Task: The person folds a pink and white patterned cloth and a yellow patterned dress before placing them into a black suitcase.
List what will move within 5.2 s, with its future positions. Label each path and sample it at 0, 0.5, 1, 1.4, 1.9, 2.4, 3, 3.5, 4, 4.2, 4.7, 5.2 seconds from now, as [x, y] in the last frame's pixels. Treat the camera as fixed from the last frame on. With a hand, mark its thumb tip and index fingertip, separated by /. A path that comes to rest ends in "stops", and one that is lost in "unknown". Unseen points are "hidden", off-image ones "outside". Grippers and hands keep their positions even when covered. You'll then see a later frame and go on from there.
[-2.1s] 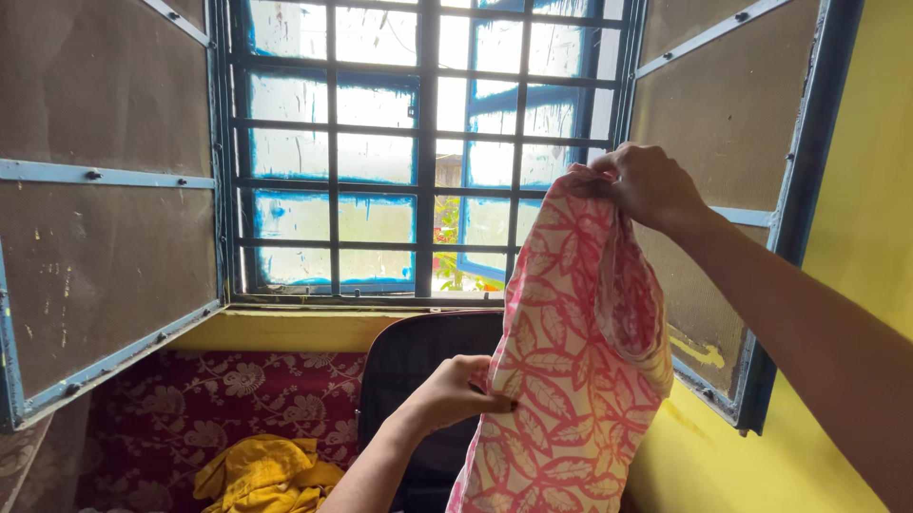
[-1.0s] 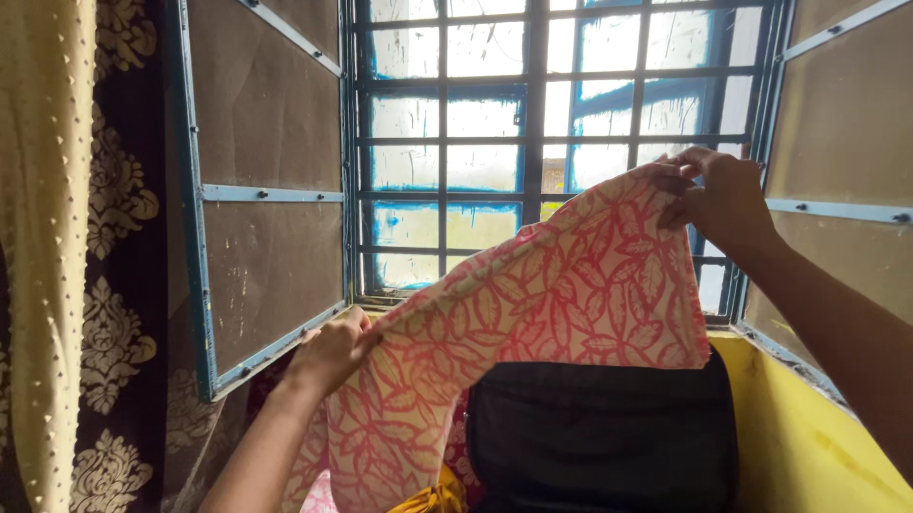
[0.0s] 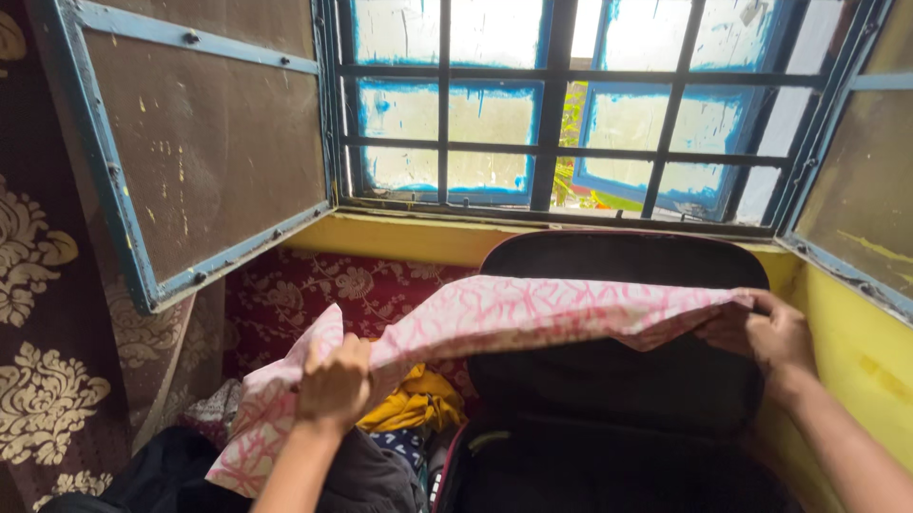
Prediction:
pink and white leaf-patterned cloth: [464, 316] [465, 475] [484, 471] [467, 474] [459, 466] [442, 459] [421, 449] [414, 472] [440, 486] [436, 463] [426, 448] [444, 444]
left hand: [357, 364]/[363, 358] [405, 498]/[412, 491] outside/[449, 498] outside [418, 453]/[409, 444] [318, 416]/[302, 427] [222, 410]/[204, 412] [353, 397]/[340, 392] [411, 367]/[420, 367] [328, 376]/[353, 357] [336, 417]/[373, 381] [308, 449]/[328, 443]
right hand: [738, 310]/[720, 298] [777, 507]/outside outside outside [493, 475]/[490, 449] outside/[408, 481] [430, 504]/[420, 473] [352, 501]/[377, 360] [457, 438]/[432, 391] [475, 441]/[439, 414] [496, 466]/[491, 463] [549, 462]/[538, 452]

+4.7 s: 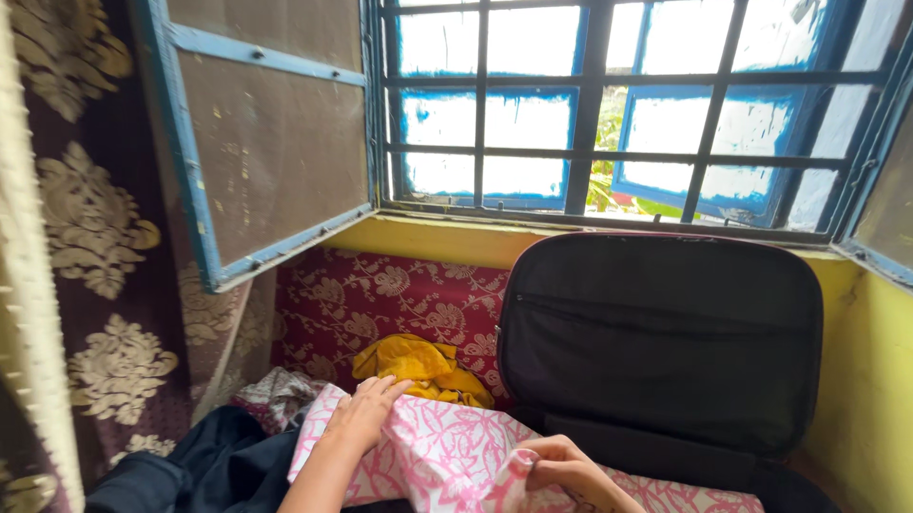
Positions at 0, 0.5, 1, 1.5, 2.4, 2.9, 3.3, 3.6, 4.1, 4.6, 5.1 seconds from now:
pink and white leaf-patterned cloth: [456, 456] [474, 455] [476, 466] [494, 477] [489, 485] [493, 458] [516, 491] [531, 509] [534, 493] [488, 474] [510, 463]
left hand: [369, 421]/[405, 387] [341, 451]/[360, 447] [384, 411]/[382, 403] [398, 403]/[394, 399] [374, 472]/[347, 431] [320, 442]/[315, 436] [369, 438]/[377, 426] [370, 469]/[381, 453] [318, 479]/[319, 469] [334, 475]/[330, 474] [359, 438]/[353, 462]
right hand: [528, 478]/[523, 475] [582, 480]/[570, 470] [624, 487]/[620, 482] [633, 497]/[640, 491] outside [433, 481]/[440, 453] [408, 393]/[414, 386] [399, 429]/[408, 414] [418, 420]/[412, 395] [516, 432]/[503, 417] [585, 414]/[565, 407]

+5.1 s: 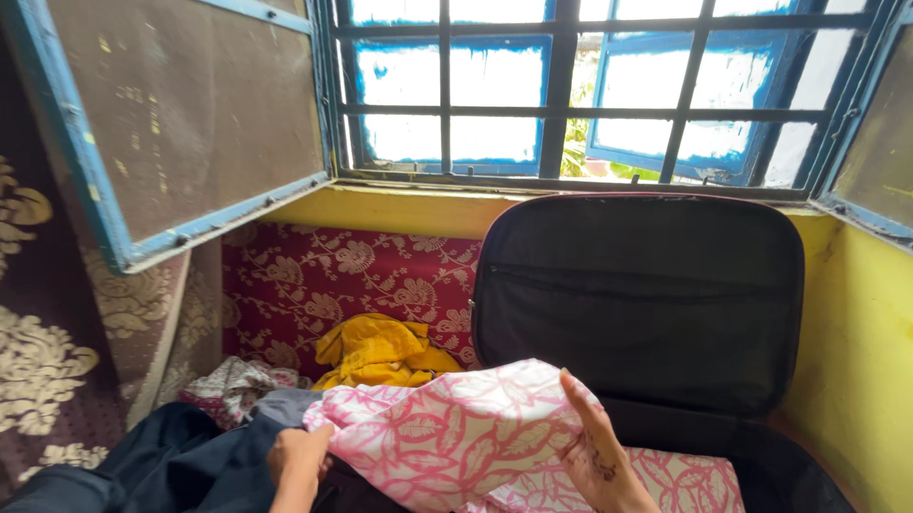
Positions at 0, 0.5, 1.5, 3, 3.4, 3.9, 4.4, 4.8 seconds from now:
pink and white leaf-patterned cloth: [492, 442] [513, 462] [541, 493] [533, 504] [541, 493] [585, 511] outside outside
left hand: [330, 423]/[325, 449] [405, 409]/[388, 400] [465, 441]/[449, 414] [365, 452]/[351, 457] [389, 417]/[384, 399] [428, 477]/[438, 404] outside/[483, 465] [477, 472]/[469, 428]
right hand: [570, 387]/[549, 380] [595, 459]/[614, 437] [458, 473]/[473, 429] [454, 436]/[445, 424] [496, 412]/[450, 419] [528, 423]/[478, 423] [515, 471]/[538, 468] [509, 481]/[550, 469]

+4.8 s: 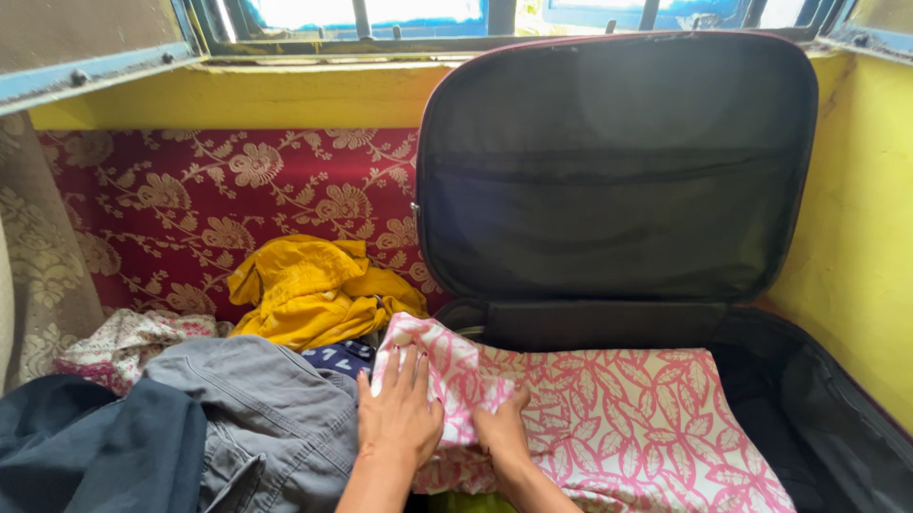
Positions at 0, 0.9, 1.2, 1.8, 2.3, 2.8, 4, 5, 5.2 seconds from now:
pink and white leaf-patterned cloth: [578, 425] [565, 417] [560, 418] [571, 412] [553, 420] [552, 419] [614, 426] [662, 426] [665, 426]
left hand: [436, 396]/[421, 350] [451, 434]/[407, 350] [431, 413]/[407, 356] [420, 399]/[408, 354] [411, 389]/[374, 365] [406, 392]/[373, 382] [448, 404]/[430, 395] [552, 404]/[541, 381] [568, 437]/[560, 388]
right hand: [474, 398]/[517, 378] [424, 325]/[434, 323] [425, 338]/[438, 313] [428, 349]/[434, 325] [584, 397]/[618, 365] [701, 471]/[720, 392] [495, 381]/[489, 388] [577, 417]/[590, 381] [582, 444]/[592, 404]

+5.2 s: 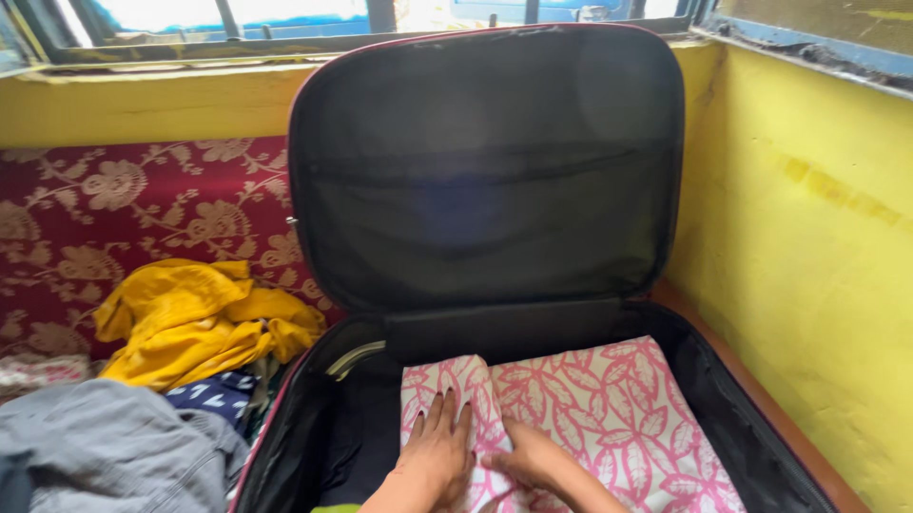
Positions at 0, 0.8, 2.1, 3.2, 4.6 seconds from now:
pink and white leaf-patterned cloth: [564, 430] [566, 444] [562, 445] [514, 429] [529, 454]
left hand: [470, 452]/[463, 401] [467, 443]/[460, 400] [439, 444]/[437, 438] [492, 448]/[480, 408] outside/[478, 445]
right hand: [483, 458]/[497, 414] [466, 438]/[479, 398] [458, 435]/[488, 409] [499, 438]/[498, 420] [570, 506]/[567, 427]

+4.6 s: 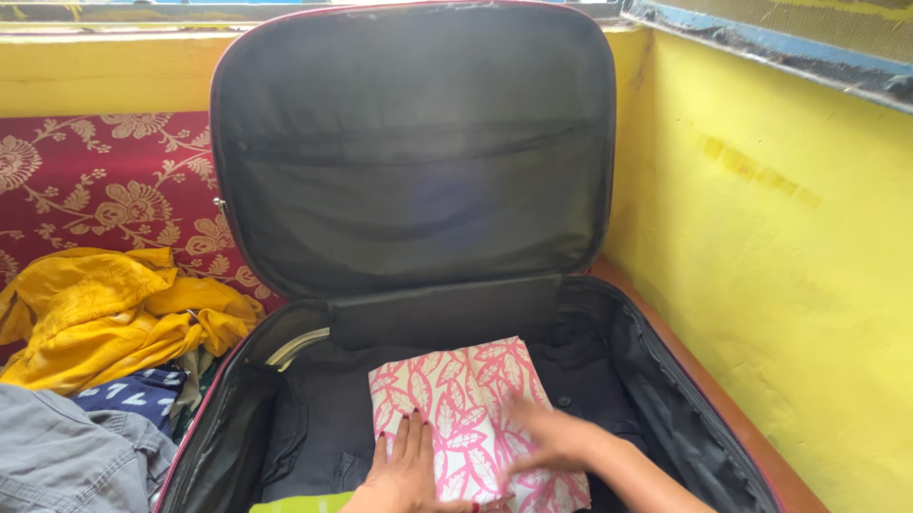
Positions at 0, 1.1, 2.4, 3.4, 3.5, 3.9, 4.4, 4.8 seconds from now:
pink and white leaf-patterned cloth: [471, 425] [437, 407] [453, 401] [451, 413] [449, 415] [458, 412] [455, 413] [450, 420]
left hand: [468, 505]/[422, 421] [434, 386]/[425, 376] [398, 366]/[396, 373] [385, 398]/[388, 360] [383, 403]/[383, 366] [454, 394]/[452, 362] [408, 396]/[402, 369] [390, 402]/[362, 375]
right hand: [510, 470]/[508, 396] [447, 458]/[441, 406] [517, 372]/[519, 369] [528, 362]/[535, 356] [525, 367]/[534, 360] [470, 385]/[468, 355] [482, 396]/[503, 362] [501, 395]/[519, 350]

